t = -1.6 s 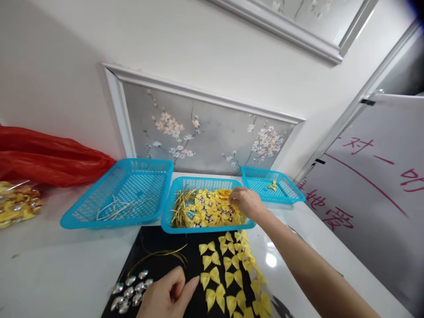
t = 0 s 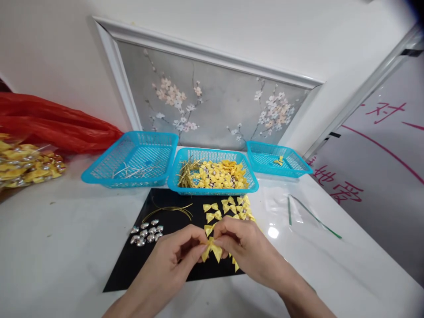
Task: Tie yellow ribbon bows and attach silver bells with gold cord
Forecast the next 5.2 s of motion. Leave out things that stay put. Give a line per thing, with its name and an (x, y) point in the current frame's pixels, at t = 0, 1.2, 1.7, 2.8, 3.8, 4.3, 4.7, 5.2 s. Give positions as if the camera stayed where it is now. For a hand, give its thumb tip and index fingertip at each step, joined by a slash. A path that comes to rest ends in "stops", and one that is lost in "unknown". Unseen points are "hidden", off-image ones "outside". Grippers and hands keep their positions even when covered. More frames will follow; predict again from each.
yellow ribbon bow: (211, 246) (210, 241) (208, 244) (221, 255) (218, 260) stops
yellow ribbon bow: hidden hidden hidden hidden hidden hidden (240, 155) (271, 173)
left hand: (205, 244)/(207, 252) (210, 240)/(207, 232) (212, 247)/(212, 237) (195, 221)/(194, 216) (173, 212)/(174, 207) (183, 211)/(183, 204) (181, 208)/(181, 199) (188, 217)/(188, 211)
right hand: (220, 238)/(218, 247) (223, 232)/(217, 235) (215, 240)/(214, 247) (234, 246)/(231, 251) (243, 170)/(240, 171) (228, 171)/(229, 166) (244, 153)/(239, 155) (273, 173)/(272, 172)

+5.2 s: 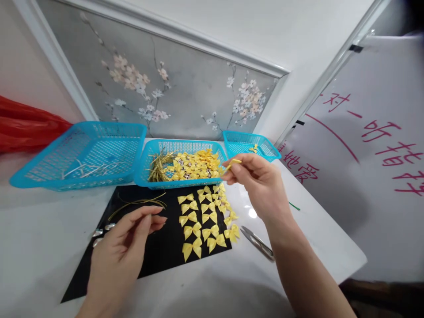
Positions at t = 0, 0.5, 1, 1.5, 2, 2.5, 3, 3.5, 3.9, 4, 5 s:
yellow ribbon bow: (231, 164) (270, 165) (196, 218) (160, 228) (148, 224) (140, 225) (146, 233) (142, 219) (139, 215) (130, 214) (124, 214)
yellow ribbon bow: (216, 242) (216, 242) (216, 242) (214, 244) (214, 247) (167, 206) (156, 208) (169, 201) stops
yellow ribbon bow: (232, 233) (232, 233) (232, 233) (232, 233) (232, 233) (232, 233) (232, 233) (232, 233) (229, 238) (230, 241) (165, 212)
short gold cord: hidden hidden hidden (152, 252) (147, 248) (142, 247) (151, 252) (147, 235) (147, 232) (142, 232) (134, 232)
left hand: (153, 217)/(156, 210) (153, 217)/(156, 211) (174, 232)/(171, 213) (155, 221)/(153, 219) (148, 214)/(149, 224) (137, 213)/(140, 222) (147, 220)/(144, 232) (141, 208)/(142, 215) (134, 207)/(136, 210) (123, 208)/(129, 210) (115, 210)/(116, 214)
right hand: (233, 165)/(233, 164) (274, 167)/(275, 160) (204, 219)/(199, 224) (222, 235)/(215, 242) (223, 241)/(220, 252) (174, 203)/(171, 205) (162, 206)/(163, 209) (217, 201)/(211, 201) (241, 233)/(231, 237) (241, 233)/(233, 240) (166, 226)/(165, 224)

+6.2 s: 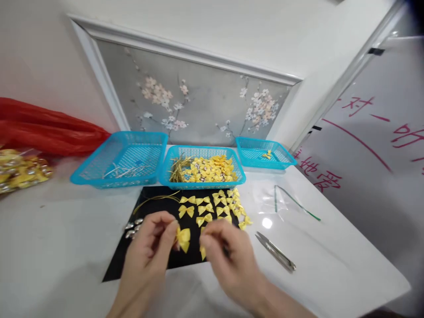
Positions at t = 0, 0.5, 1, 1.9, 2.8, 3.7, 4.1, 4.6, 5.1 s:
yellow ribbon bow: (182, 238) (185, 241) (198, 232) (212, 226) (203, 253) (202, 247) (202, 250) (203, 252) (204, 249)
short gold cord: hidden (180, 265) (185, 256) hidden hidden hidden hidden hidden hidden
left hand: (179, 225)/(174, 223) (165, 229)/(175, 222) (174, 233)/(178, 227) unknown
right hand: (201, 244)/(200, 248) (191, 239)/(189, 236) (206, 228)/(200, 232) (220, 220)/(217, 219) (211, 239)/(210, 248) (203, 255)/(202, 231) (211, 242)/(205, 249) (211, 243)/(210, 254) (210, 242)/(211, 250)

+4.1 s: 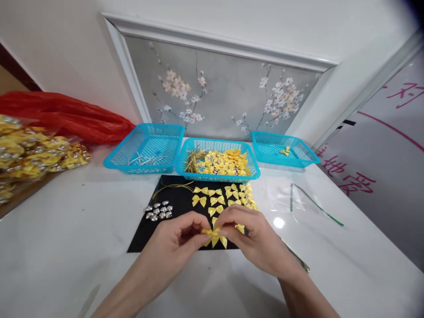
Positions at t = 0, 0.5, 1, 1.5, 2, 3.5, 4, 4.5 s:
yellow ribbon bow: (213, 234) (213, 237) (214, 234) (214, 232) (212, 234) (212, 235) (215, 233) (197, 221)
left hand: (211, 232)/(211, 236) (211, 230)/(209, 240) (211, 229)/(206, 239) (211, 227)/(206, 213) (212, 232)/(212, 227) (211, 222)/(206, 235) (213, 228)/(211, 224) (176, 213)/(174, 206)
right hand: (222, 229)/(216, 234) (222, 230)/(221, 239) (221, 228)/(222, 236) (221, 228)/(222, 232) (216, 231)/(214, 229) (218, 227)/(214, 229) (219, 222)/(214, 217) (205, 220)/(203, 228)

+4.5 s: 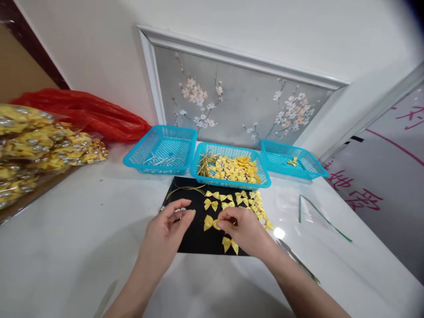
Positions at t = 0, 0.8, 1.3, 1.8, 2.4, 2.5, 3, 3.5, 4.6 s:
yellow ribbon bow: (212, 223) (206, 212) (209, 216) stops
yellow ribbon bow: hidden hidden hidden hidden hidden (235, 167) (213, 229) (214, 229) (216, 238)
left hand: (197, 213)/(193, 206) (190, 219)/(198, 213) (195, 233)/(209, 224) (194, 229)/(209, 219) (199, 226)/(207, 217) (200, 225)/(208, 216) (210, 226)/(210, 218) (209, 223)/(209, 215) (213, 225)/(212, 222)
right hand: (221, 222)/(219, 230) (211, 207)/(205, 211) (215, 210)/(210, 216) (233, 167)/(229, 168) (228, 167)/(228, 168) (236, 169)/(232, 172) (219, 231)/(226, 247) (221, 219)/(220, 237) (219, 236)/(218, 229)

